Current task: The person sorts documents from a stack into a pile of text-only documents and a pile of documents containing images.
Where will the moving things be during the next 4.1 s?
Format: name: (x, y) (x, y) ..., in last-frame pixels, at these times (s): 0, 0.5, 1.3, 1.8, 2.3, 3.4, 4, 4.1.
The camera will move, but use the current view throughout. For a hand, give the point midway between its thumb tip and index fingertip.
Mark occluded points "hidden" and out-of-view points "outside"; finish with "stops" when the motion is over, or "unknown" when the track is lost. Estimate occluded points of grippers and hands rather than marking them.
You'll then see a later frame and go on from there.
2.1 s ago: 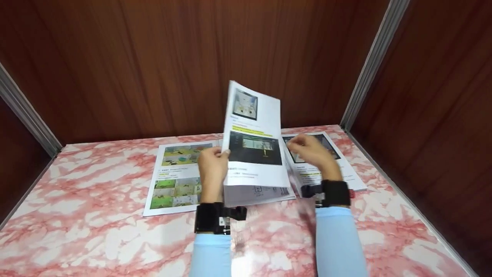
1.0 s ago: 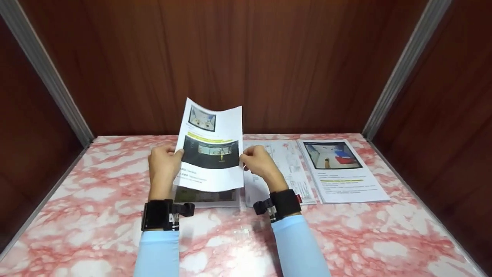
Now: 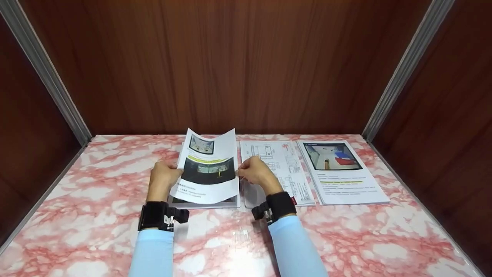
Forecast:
left hand: (184, 167) (183, 171) (181, 175) (177, 176) (178, 178) (174, 156) (203, 130) (219, 125)
right hand: (242, 171) (241, 176) (243, 179) (241, 172) (240, 172) (247, 164) (291, 133) (316, 124)

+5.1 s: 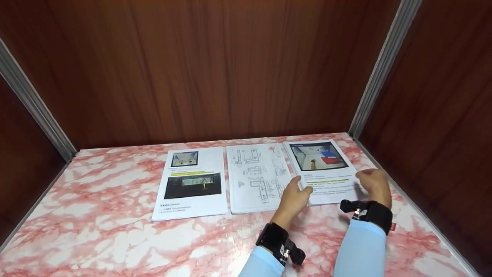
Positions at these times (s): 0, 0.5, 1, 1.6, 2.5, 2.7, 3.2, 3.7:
sheet with photo of red and blue bins: (323, 169) (323, 170) (323, 170) (321, 173) (311, 164) (304, 160) (282, 148) (262, 151)
left hand: (308, 179) (313, 184) (315, 182) (306, 183) (287, 176) (279, 173) (253, 167) (234, 167)
right hand: (363, 171) (361, 172) (363, 169) (356, 175) (343, 172) (337, 167) (315, 157) (294, 152)

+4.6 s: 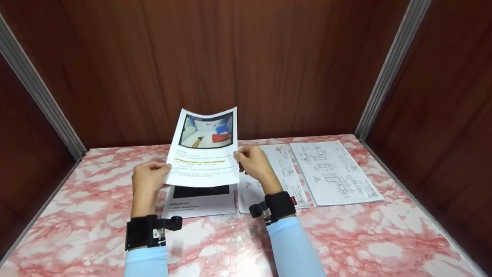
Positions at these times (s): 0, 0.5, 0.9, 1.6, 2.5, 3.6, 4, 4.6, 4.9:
sheet with photo of red and blue bins: (204, 149) (197, 160) (198, 169) (199, 181) stops
left hand: (173, 164) (167, 173) (168, 180) (169, 196) (168, 199) (167, 195) (168, 194) (167, 174) (186, 158)
right hand: (240, 153) (231, 164) (232, 171) (233, 184) (237, 184) (231, 180) (230, 180) (236, 167) (263, 149)

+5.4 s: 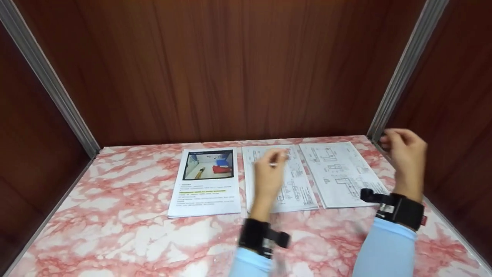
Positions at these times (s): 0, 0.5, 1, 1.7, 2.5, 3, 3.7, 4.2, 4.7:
technical drawing sheet: (342, 173) (342, 173) (342, 173) (341, 173) (345, 173) (343, 171) (340, 173) (339, 163) hidden
left hand: (290, 151) (332, 182) (335, 189) (337, 188) (334, 186) (325, 182) (324, 183) (316, 174) unknown
right hand: (386, 130) (387, 166) (377, 177) (384, 175) (393, 180) (387, 191) (374, 189) (371, 179) unknown

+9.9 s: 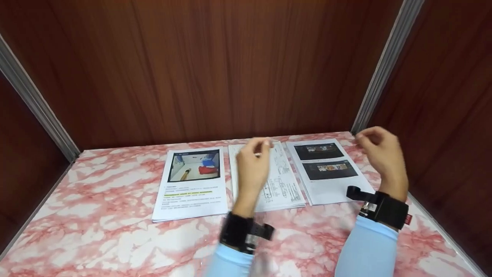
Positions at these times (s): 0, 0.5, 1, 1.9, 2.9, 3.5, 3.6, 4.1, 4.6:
sheet with two dark screenshots: (327, 169) (327, 169) (327, 169) (332, 170) (334, 169) (333, 174) (331, 175) (320, 162) hidden
left hand: (273, 141) (312, 176) (314, 182) (314, 179) (319, 182) (314, 182) (311, 181) (290, 167) unknown
right hand: (361, 133) (371, 159) (364, 171) (369, 174) (373, 174) (366, 181) (364, 183) (354, 171) unknown

